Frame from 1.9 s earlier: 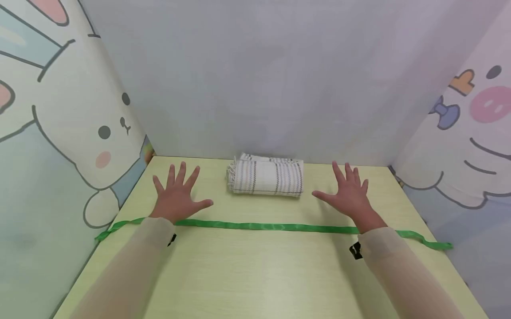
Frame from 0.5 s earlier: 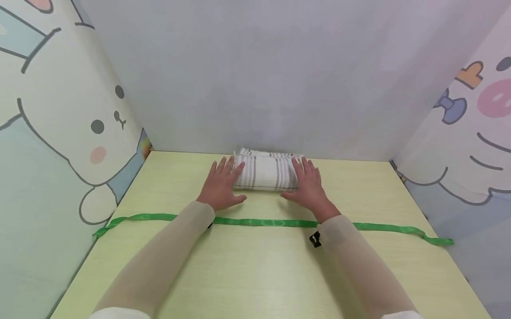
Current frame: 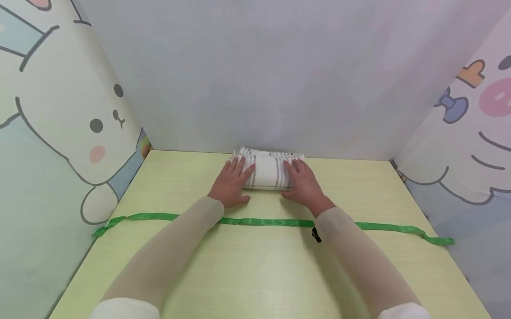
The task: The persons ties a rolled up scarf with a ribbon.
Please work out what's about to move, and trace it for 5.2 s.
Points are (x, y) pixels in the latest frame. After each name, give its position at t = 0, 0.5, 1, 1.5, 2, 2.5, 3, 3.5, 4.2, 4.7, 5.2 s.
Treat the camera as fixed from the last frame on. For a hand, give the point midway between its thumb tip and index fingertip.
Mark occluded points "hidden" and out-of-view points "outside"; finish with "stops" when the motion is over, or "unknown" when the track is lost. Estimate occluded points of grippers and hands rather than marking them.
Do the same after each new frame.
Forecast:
rolled white striped scarf: (266, 169) (266, 169) (266, 169) (267, 169) (266, 169) (265, 166) (265, 161) (265, 159) (265, 157) (264, 161) (265, 165)
left hand: (252, 181) (252, 178) (252, 178) (253, 175) (251, 170) (249, 164) (247, 161) (246, 161) (241, 158) (238, 160) (234, 164)
right hand: (285, 178) (282, 177) (281, 176) (281, 175) (282, 173) (282, 170) (283, 166) (284, 164) (283, 165) (281, 171) (281, 177)

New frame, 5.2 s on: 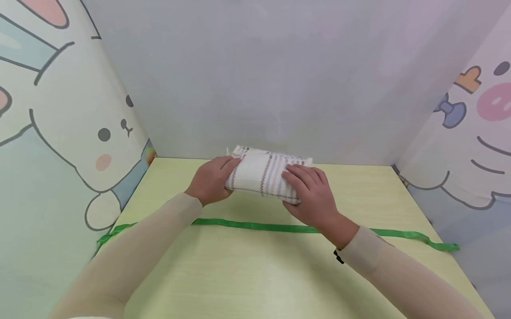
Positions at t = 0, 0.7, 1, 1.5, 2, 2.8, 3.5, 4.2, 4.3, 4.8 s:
rolled white striped scarf: (268, 174) (272, 183) (273, 187) (273, 191) (273, 193) (271, 204) (268, 214) (268, 223) (268, 222) (269, 214)
left hand: (237, 173) (244, 181) (246, 182) (246, 177) (243, 183) (247, 175) (256, 179) (259, 185) (256, 183) (257, 174)
right hand: (285, 186) (292, 193) (290, 198) (287, 205) (287, 207) (266, 231) (272, 245) (272, 257) (271, 256) (269, 247)

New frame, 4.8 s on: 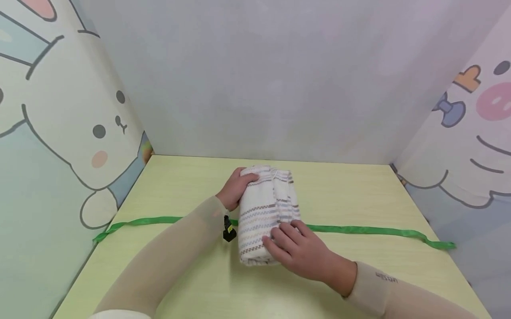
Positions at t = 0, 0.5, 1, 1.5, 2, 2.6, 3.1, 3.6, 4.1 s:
left hand: (256, 173) (259, 177) (261, 180) (262, 180) (260, 182) (254, 180) (241, 177) (236, 192) (238, 211)
right hand: (269, 247) (264, 250) (265, 252) (264, 252) (261, 256) (265, 261) (275, 240) (290, 216) (295, 217)

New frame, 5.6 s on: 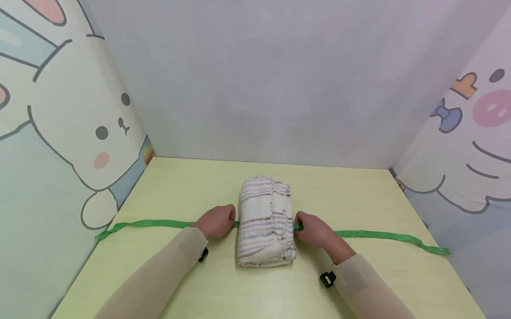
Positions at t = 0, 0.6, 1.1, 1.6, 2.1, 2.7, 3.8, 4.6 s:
green ribbon: (236, 224) (235, 222) (235, 213) (236, 204) (244, 211) (245, 211) (237, 197) (236, 209)
left hand: (232, 225) (228, 224) (231, 217) (235, 209) (242, 214) (243, 229) (242, 200) (232, 198)
right hand: (298, 233) (301, 227) (301, 218) (296, 214) (296, 218) (294, 228) (292, 209) (303, 202)

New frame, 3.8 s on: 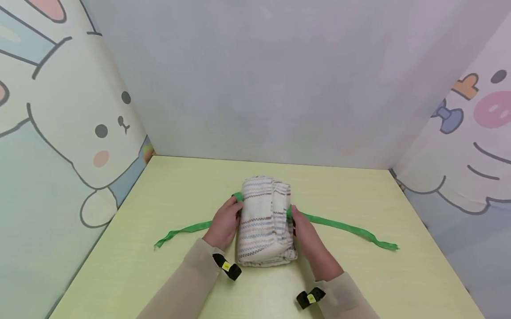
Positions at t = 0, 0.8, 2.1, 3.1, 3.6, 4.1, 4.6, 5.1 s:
green ribbon: (238, 197) (237, 208) (243, 204) (256, 201) (251, 194) (264, 195) stops
left hand: (242, 199) (233, 198) (234, 190) (253, 194) (257, 193) (266, 194) stops
right hand: (292, 209) (304, 202) (301, 193) (278, 198) (272, 194) (265, 198) (264, 202) (263, 204)

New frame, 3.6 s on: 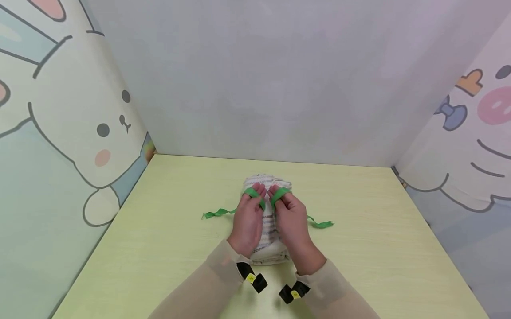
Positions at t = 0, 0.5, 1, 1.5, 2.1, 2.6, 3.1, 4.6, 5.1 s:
green ribbon: (252, 192) (265, 193) (263, 194) (263, 193) (265, 193) (270, 191) (271, 201) (270, 205) (268, 205)
left hand: (258, 191) (267, 193) (266, 192) (265, 192) (264, 194) (259, 194) (256, 195) (237, 196) (232, 191)
right hand: (273, 193) (266, 197) (265, 201) (264, 203) (271, 197) (283, 195) (287, 192) (306, 197) (312, 195)

